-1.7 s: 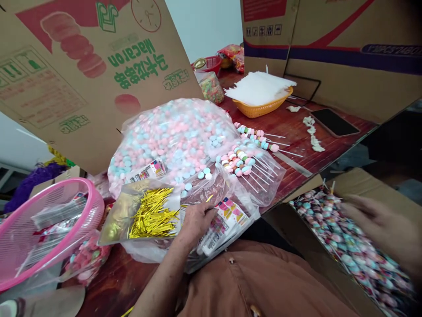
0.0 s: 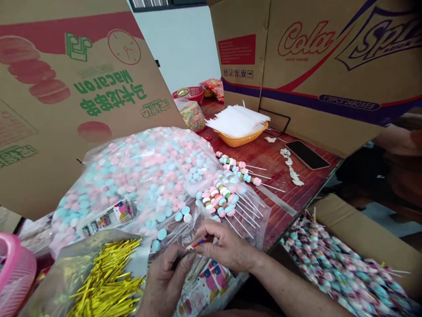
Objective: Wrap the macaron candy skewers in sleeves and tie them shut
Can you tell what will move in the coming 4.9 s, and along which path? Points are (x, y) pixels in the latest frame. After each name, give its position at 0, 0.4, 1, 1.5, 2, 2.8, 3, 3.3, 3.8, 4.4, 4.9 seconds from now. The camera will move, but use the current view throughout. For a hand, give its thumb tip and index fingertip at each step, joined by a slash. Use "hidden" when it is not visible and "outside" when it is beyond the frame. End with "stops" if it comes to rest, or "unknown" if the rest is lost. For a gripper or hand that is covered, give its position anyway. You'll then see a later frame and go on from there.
macaron candy skewer: hidden hidden (225, 188) (207, 257) (144, 290) (139, 272) (129, 290) (109, 278) outside (156, 307) (158, 311)
clear printed candy sleeve: (191, 248) (195, 233) (157, 252) (173, 287) (113, 290) (134, 270) (127, 290) (109, 278) outside (158, 306) (158, 311)
left hand: (194, 254)/(193, 262) (183, 244)/(187, 247) (139, 272)/(153, 259) (147, 299)/(157, 279) (107, 272)/(131, 248) (158, 285)/(184, 278) (94, 285)/(133, 266) (140, 269)/(159, 274) outside/(129, 311) (158, 296)/(162, 295) (158, 298)/(160, 297)
right hand: (196, 243)/(207, 250) (221, 196)/(227, 208) (248, 195)/(241, 190) (250, 246)/(229, 244) (197, 314)/outside (180, 291)/(180, 297) (178, 305)/(185, 313) (170, 303)/(172, 300) (180, 303)/(185, 303) (176, 285)/(175, 278) outside

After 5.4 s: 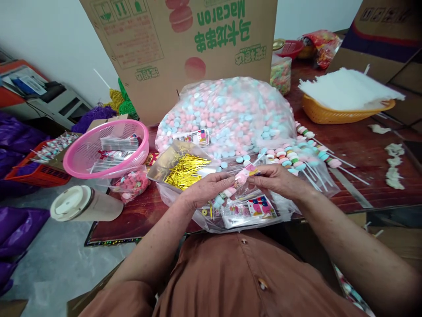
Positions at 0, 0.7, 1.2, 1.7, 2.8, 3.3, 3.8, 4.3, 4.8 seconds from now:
macaron candy skewer: (231, 189) (241, 184) (241, 193) (227, 204) (229, 186) (228, 186) (217, 206) (226, 213) (184, 213)
clear printed candy sleeve: (231, 189) (241, 184) (241, 193) (227, 204) (229, 186) (228, 186) (217, 206) (227, 212) (183, 214)
left hand: (238, 178)/(240, 185) (243, 182)/(244, 184) (247, 182)/(243, 184) (236, 178)/(234, 182) (240, 188)/(231, 184) (237, 190)/(239, 186) (233, 183)/(231, 196) (228, 216)/(227, 214) (193, 195)/(198, 196)
right hand: (247, 180)/(250, 188) (252, 178)/(248, 177) (246, 196)/(243, 201) (236, 189)/(233, 195) (239, 182)/(242, 160) (238, 179)/(238, 160) (248, 167)/(242, 151) (236, 214)/(242, 222) (219, 180)/(217, 185)

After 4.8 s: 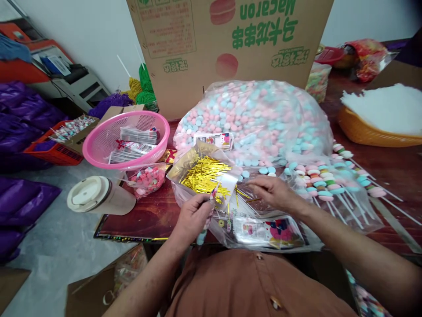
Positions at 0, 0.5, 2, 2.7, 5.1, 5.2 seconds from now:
macaron candy skewer: (206, 224) (222, 217) (252, 221) (277, 179) hidden hidden
clear printed candy sleeve: (205, 225) (221, 219) (252, 224) (277, 180) hidden hidden
gold twist tie: (243, 194) (247, 196) (256, 197) (287, 168) hidden hidden
left hand: (218, 206)/(222, 207) (229, 196)/(227, 198) (259, 194)/(249, 190) (269, 183)/(258, 174) (272, 216)/(266, 216) (276, 208)/(274, 212)
right hand: (245, 192)/(241, 196) (250, 194)/(247, 201) (259, 199)/(256, 206) (285, 185)/(276, 192) unknown

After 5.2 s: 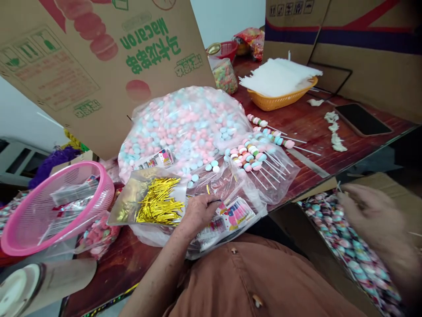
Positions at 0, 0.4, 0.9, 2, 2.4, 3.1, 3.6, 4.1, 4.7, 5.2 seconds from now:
macaron candy skewer: (257, 121) (257, 121) (257, 121) (257, 121) (256, 120) (246, 170) (244, 192) (243, 194) (232, 196) (212, 194)
clear printed candy sleeve: (224, 217) (206, 199) (213, 188) (216, 175) (205, 166) (200, 185) (203, 198) (200, 196) (203, 194) (191, 189)
left hand: (220, 203)/(223, 205) (213, 199)/(209, 198) (217, 194)/(212, 187) (212, 179)/(208, 170) (196, 178)/(201, 178) (187, 193)/(194, 188) (184, 196)/(191, 194) (186, 194)/(188, 197) (193, 193)/(194, 196) (169, 171)/(186, 169)
right hand: (342, 199)/(333, 194) (212, 196)/(221, 200) (221, 184)/(224, 193) (226, 170)/(235, 186) (266, 119)/(268, 128) (291, 164)/(280, 162) (285, 186)/(272, 186) (286, 195)/(272, 196) (274, 202)/(263, 202) (241, 206)/(238, 212)

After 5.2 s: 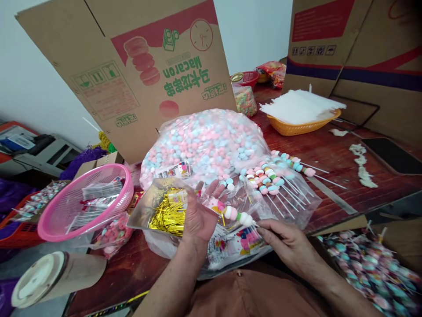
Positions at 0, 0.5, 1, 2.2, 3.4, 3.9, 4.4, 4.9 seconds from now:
macaron candy skewer: (228, 212) (215, 212) (214, 210) (203, 191) (192, 250) (163, 291) (170, 255) (177, 252)
clear printed candy sleeve: (211, 204) (205, 204) (208, 204) (209, 191) (206, 244) (184, 285) (185, 252) (190, 249)
gold twist tie: hidden hidden hidden (220, 216) (220, 216) (220, 216) (220, 216) (216, 207)
left hand: (194, 184)/(208, 184) (193, 183)/(200, 181) (190, 183)/(201, 189) (214, 214)/(209, 201) (220, 239)/(218, 254) (206, 270)/(198, 287) (194, 244)/(200, 248) (196, 226)/(197, 229)
right hand: (259, 230)/(254, 236) (242, 228)/(239, 237) (243, 226)/(240, 233) (243, 217)/(242, 227) (220, 220)/(219, 223) (216, 259)/(207, 256) (216, 219)/(221, 225) (213, 216)/(217, 222)

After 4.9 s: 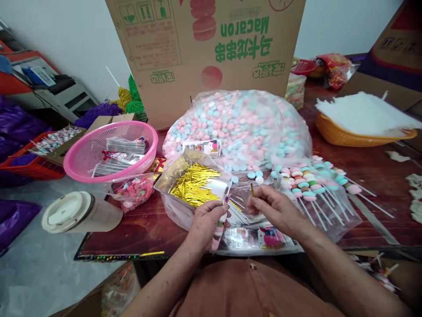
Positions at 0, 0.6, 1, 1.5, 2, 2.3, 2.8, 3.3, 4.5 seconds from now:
macaron candy skewer: (219, 227) (230, 238) (227, 243) (235, 235) (236, 234) (237, 228) (247, 215) (248, 228) (246, 204)
clear printed candy sleeve: (219, 227) (230, 238) (227, 243) (235, 235) (236, 236) (237, 230) (247, 215) (248, 230) (245, 202)
gold twist tie: (253, 194) (234, 212) (234, 213) (240, 204) (240, 204) (242, 199) (254, 193) (254, 196) (248, 214)
left hand: (229, 206)/(226, 210) (240, 218)/(241, 226) (239, 220)/(241, 228) (240, 203)/(238, 206) (242, 199)/(243, 207) (245, 201)/(247, 206) (254, 193)/(257, 189) (257, 195)/(259, 198) (252, 207)/(259, 219)
right hand: (249, 202)/(251, 208) (234, 215)/(240, 222) (237, 227)/(232, 229) (239, 207)/(244, 215) (245, 214)/(243, 222) (248, 209)/(245, 218) (253, 201)/(254, 210) (257, 205)/(252, 211) (251, 216)/(255, 227)

